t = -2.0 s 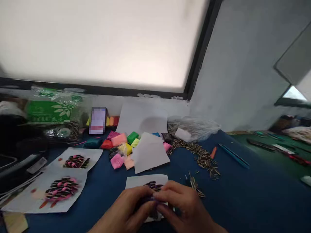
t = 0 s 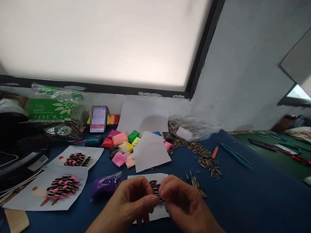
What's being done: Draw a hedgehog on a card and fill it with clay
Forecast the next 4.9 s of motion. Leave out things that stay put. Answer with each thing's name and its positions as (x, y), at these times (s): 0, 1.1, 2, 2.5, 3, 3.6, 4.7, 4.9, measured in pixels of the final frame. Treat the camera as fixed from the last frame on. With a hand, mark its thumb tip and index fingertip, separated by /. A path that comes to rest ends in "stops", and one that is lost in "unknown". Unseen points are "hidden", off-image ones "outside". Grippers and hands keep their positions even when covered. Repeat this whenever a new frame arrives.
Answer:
hedgehog card with purple nose: (154, 191) (154, 191) (154, 191) (148, 197) (147, 196) (148, 197) stops
small bit of purple clay: (160, 199) (160, 187) (164, 190) (155, 190) stops
left hand: (163, 194)/(151, 202) (159, 188)/(159, 179) (138, 175)/(144, 172) (136, 191)/(147, 179) (136, 191)/(148, 181) (134, 191)/(147, 182) (130, 210)/(149, 178) (132, 206)/(146, 175)
right hand: (161, 206)/(162, 203) (160, 205)/(162, 194) (167, 188)/(166, 198) (158, 193)/(154, 195) (157, 192)/(151, 193) (163, 189)/(152, 192) (172, 179)/(170, 186) (175, 182)/(169, 181)

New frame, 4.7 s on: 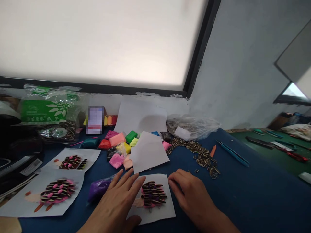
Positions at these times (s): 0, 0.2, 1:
left hand: (129, 212)/(147, 178) (130, 208)/(145, 176) (119, 181)/(129, 178)

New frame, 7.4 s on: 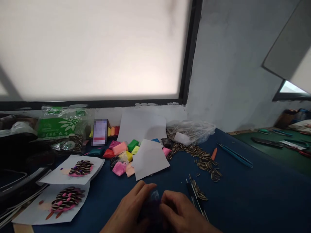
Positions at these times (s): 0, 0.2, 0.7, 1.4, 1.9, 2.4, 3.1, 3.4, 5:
bag of purple clay: (152, 204) (148, 206) (150, 203) (127, 177) (118, 179) stops
blank white card: (150, 160) (150, 160) (150, 160) (150, 160) (150, 169) (154, 180) (152, 177) (150, 169) (155, 172)
left hand: (136, 220)/(155, 188) (139, 220)/(153, 186) (152, 216)/(153, 186) (121, 178)/(129, 165) (137, 191)/(147, 178) (140, 190)/(150, 191) (147, 191)/(152, 187) (139, 183)/(146, 188) (141, 191)/(144, 207)
right hand: (154, 203)/(161, 212) (157, 202)/(161, 213) (158, 203)/(166, 216) (173, 180)/(163, 168) (174, 179)/(162, 171) (170, 184)/(170, 191) (174, 179)/(172, 190) (171, 174)/(166, 182) (84, 165)/(89, 162)

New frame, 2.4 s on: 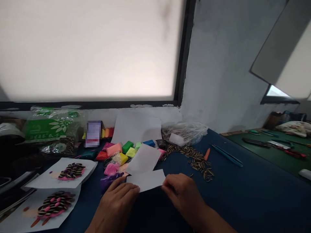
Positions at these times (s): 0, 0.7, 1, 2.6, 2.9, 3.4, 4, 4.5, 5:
hedgehog card with purple nose: (64, 173) (64, 173) (64, 173) (65, 174) (68, 168) (137, 196) (143, 218) (144, 216) (146, 219)
blank white card: (147, 181) (144, 178) (142, 169) (147, 173) stops
left hand: (133, 192)/(143, 193) (139, 192)/(144, 188) (131, 185)/(138, 189) (132, 191)/(136, 208) (131, 196)/(137, 209) (114, 180)/(121, 189) (122, 199)/(139, 190) (119, 204)/(136, 197) (125, 205)/(135, 203)
right hand: (163, 184)/(163, 191) (167, 179)/(165, 190) (164, 174)/(159, 183) (74, 168)/(80, 164) (83, 166)/(89, 165) (149, 192)/(145, 190) (167, 200)/(166, 210) (184, 178)/(180, 185) (166, 190)/(165, 198)

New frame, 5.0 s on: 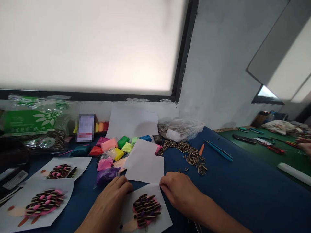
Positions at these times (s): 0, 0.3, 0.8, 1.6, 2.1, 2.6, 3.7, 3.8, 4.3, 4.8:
hedgehog card with purple nose: (143, 211) (143, 210) (144, 207) (144, 207) (150, 207) stops
bag of purple clay: (107, 176) (107, 176) (107, 176) (107, 176) (111, 173) (115, 169) (115, 167) (116, 169) (103, 181) (103, 181)
bag of bright pink clay: (105, 164) (105, 164) (105, 164) (105, 164) (105, 164) (105, 164) (105, 164) (105, 164) (106, 160) (92, 167)
left hand: (123, 198)/(132, 196) (127, 194)/(134, 196) (125, 198)/(136, 194) (120, 191)/(134, 188) (115, 176)/(123, 166) (108, 175)/(117, 174) (109, 175)/(118, 163) (108, 174)/(117, 159) (110, 169)/(116, 157) (115, 179)/(130, 170)
right hand: (164, 184)/(162, 191) (162, 180)/(158, 180) (163, 176)/(160, 181) (156, 180)/(158, 187) (158, 178)/(160, 184) (165, 174)/(159, 177) (166, 180)/(155, 172) (166, 181)/(155, 172) (167, 181)/(157, 172) (159, 168)/(155, 155)

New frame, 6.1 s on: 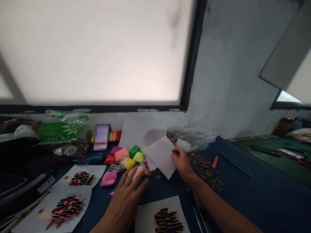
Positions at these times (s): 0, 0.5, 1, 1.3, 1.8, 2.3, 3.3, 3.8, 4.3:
blank white card: (163, 157) (159, 165) (154, 174) (152, 175) stops
stack of white paper pieces: (152, 162) (148, 172) (144, 185) (163, 160) stops
bag of brown clay: (152, 173) (154, 167) (136, 172) (149, 194) (145, 201) (150, 203) (150, 208) (154, 212) (152, 210)
left hand: (133, 190)/(148, 180) (145, 180)/(154, 170) (137, 170)/(134, 166) (142, 187)/(147, 184) (153, 199)/(151, 195) (157, 202)/(154, 193) (159, 205)/(148, 213) unknown

